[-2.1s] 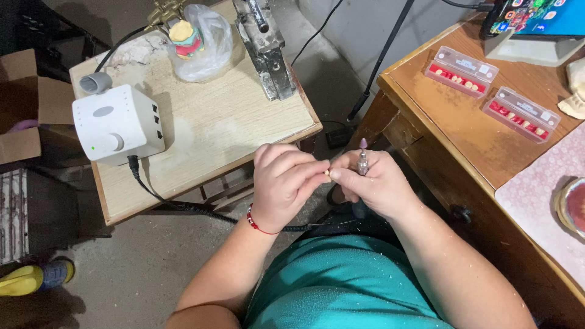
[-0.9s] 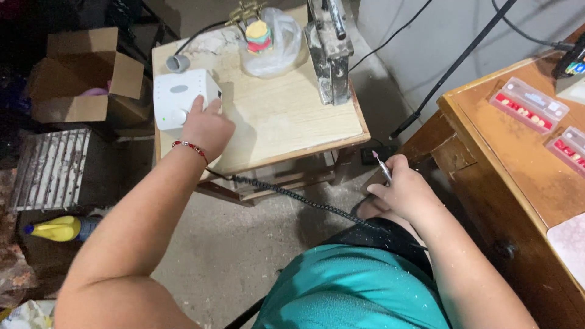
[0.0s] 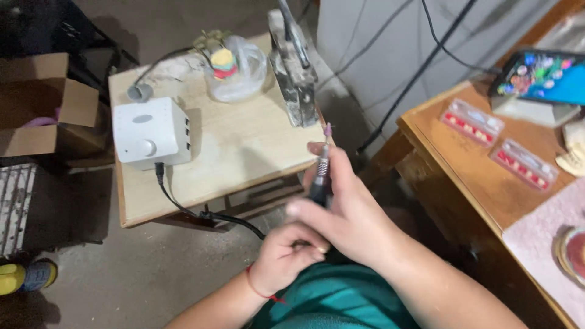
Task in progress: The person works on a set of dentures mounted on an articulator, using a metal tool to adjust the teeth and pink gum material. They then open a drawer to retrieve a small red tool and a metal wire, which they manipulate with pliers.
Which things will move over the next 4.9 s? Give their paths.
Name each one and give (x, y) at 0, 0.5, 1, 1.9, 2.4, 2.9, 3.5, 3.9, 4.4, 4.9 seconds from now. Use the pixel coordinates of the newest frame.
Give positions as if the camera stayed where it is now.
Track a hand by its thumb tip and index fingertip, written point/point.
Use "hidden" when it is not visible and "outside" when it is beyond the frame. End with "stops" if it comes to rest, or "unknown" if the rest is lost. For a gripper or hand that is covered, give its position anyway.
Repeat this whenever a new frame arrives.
rotary handpiece with pink grinding bit: (322, 178) (205, 141) hidden hidden hidden hidden hidden hidden hidden hidden
brass articulator with upper and lower dentures: (574, 253) (574, 253) (574, 253) (574, 253) outside outside outside outside outside outside
left hand: (322, 246)/(319, 245) (223, 166)/(222, 164) (336, 137)/(331, 133) outside outside outside outside outside outside outside
right hand: (295, 203)/(314, 149) (378, 225)/(369, 192) outside outside outside outside outside outside outside outside

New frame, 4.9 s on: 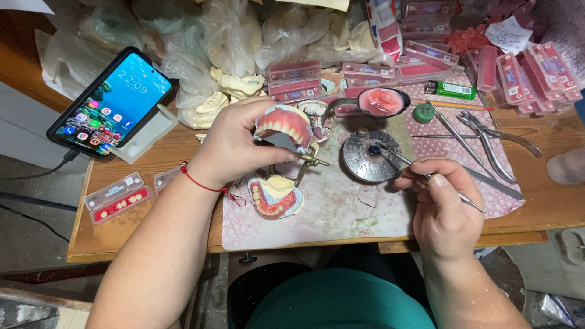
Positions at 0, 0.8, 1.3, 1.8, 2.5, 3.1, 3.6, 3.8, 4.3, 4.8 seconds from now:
metal wax spatula: (430, 178) (330, 219) (305, 228) (303, 226) (302, 228) (305, 227) (356, 212) (444, 135) (441, 128) (438, 128)
right hand: (433, 178)/(419, 169) (351, 252)/(337, 229) (315, 259)/(303, 235) (316, 256)/(304, 232) (314, 263)/(302, 238) (318, 257)/(305, 235) (371, 224)/(362, 210) (459, 135)/(447, 135) (457, 121)/(438, 119) (460, 126)/(438, 119)

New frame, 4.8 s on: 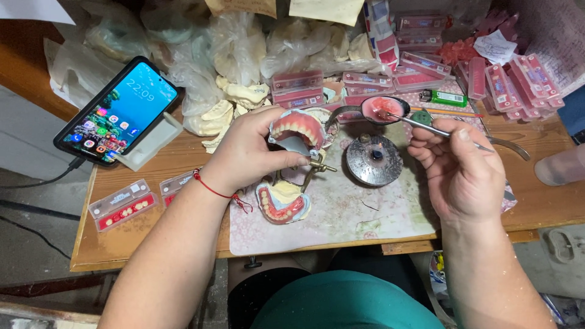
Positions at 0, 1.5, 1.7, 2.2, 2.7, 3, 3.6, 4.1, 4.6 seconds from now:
metal wax spatula: (439, 133) (347, 229) (344, 234) (345, 235) (349, 238) (350, 235) (467, 152) (435, 171) (433, 173)
left hand: (309, 160)/(302, 129) (312, 163)/(297, 133) (311, 162)/(298, 132) (311, 162)/(297, 134) (312, 162)/(300, 133) (310, 162)/(298, 136) (305, 157)/(303, 119) (299, 169)/(293, 97) (222, 183)/(224, 179)
right hand: (459, 131)/(439, 125) (358, 243)/(342, 228) (353, 246)/(337, 232) (353, 247)/(338, 233) (357, 249)/(342, 237) (361, 245)/(346, 233) (473, 154)/(458, 145) (447, 176)/(443, 170) (461, 179)/(457, 171)

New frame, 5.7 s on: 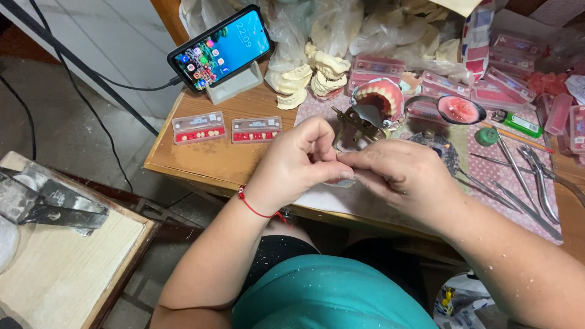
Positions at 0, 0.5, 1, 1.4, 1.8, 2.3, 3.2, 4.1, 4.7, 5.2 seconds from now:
left hand: (352, 172)/(323, 155) (339, 189)/(329, 132) (337, 192)/(343, 129) stops
right hand: (350, 176)/(340, 159) (347, 179)/(342, 171) stops

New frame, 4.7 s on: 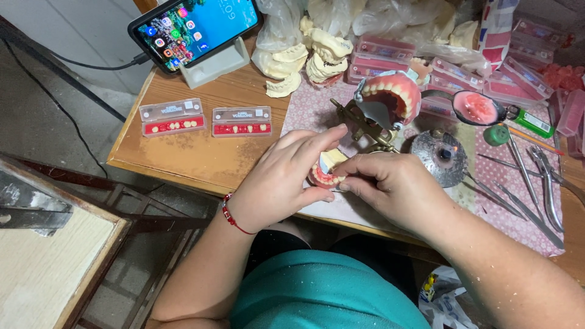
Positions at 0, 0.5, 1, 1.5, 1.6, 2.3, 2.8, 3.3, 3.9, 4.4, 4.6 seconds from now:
brass articulator with upper and lower dentures: (365, 130) (365, 129) (365, 130) (369, 139) (369, 139) (365, 145) (357, 188) (350, 193) (347, 187) stops
metal wax spatula: (493, 193) (493, 193) (493, 193) (493, 193) (495, 197) (497, 198) outside (548, 204) (528, 215) (490, 204) (482, 201)
left hand: (332, 201)/(343, 127) (332, 202)/(343, 127) (331, 203)/(342, 128) (358, 167)/(330, 58) (377, 158)/(366, 45) (390, 146)/(388, 80) (393, 184)/(394, 122) (385, 191)/(395, 133) (389, 160)/(395, 143) (385, 156)/(391, 143) (384, 156)/(390, 141)
right hand: (338, 183)/(337, 179) (339, 184)/(337, 179) (338, 184)/(336, 173) (501, 188)/(520, 174) (502, 200)/(512, 188) (495, 222)/(492, 208) (547, 217)/(555, 191) (501, 179)/(485, 163) (465, 204)/(469, 187) (436, 193)/(452, 200) (433, 190)/(450, 200)

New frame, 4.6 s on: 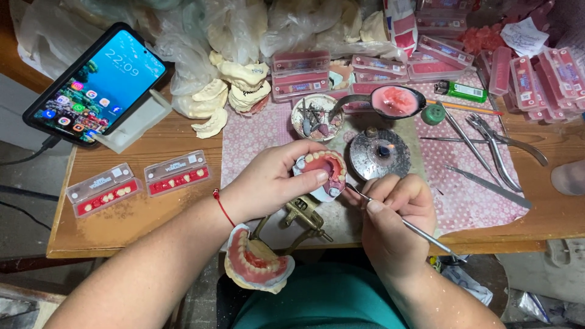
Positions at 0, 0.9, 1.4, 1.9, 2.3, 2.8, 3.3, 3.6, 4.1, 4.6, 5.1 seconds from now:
metal wax spatula: (402, 221) (397, 223) (398, 227) (388, 234) (386, 233) (371, 239) (407, 234) (369, 226) (382, 238) (474, 116) (517, 154)
right hand: (372, 204)/(391, 210) (367, 204)/(384, 213) (369, 205)/(386, 213) (361, 210)/(378, 221) (363, 210)/(380, 220) (352, 211)/(372, 223) (388, 214)/(395, 205) (336, 207)/(364, 214) (354, 206)/(388, 208) (419, 103)/(453, 90) (508, 139)/(496, 101)

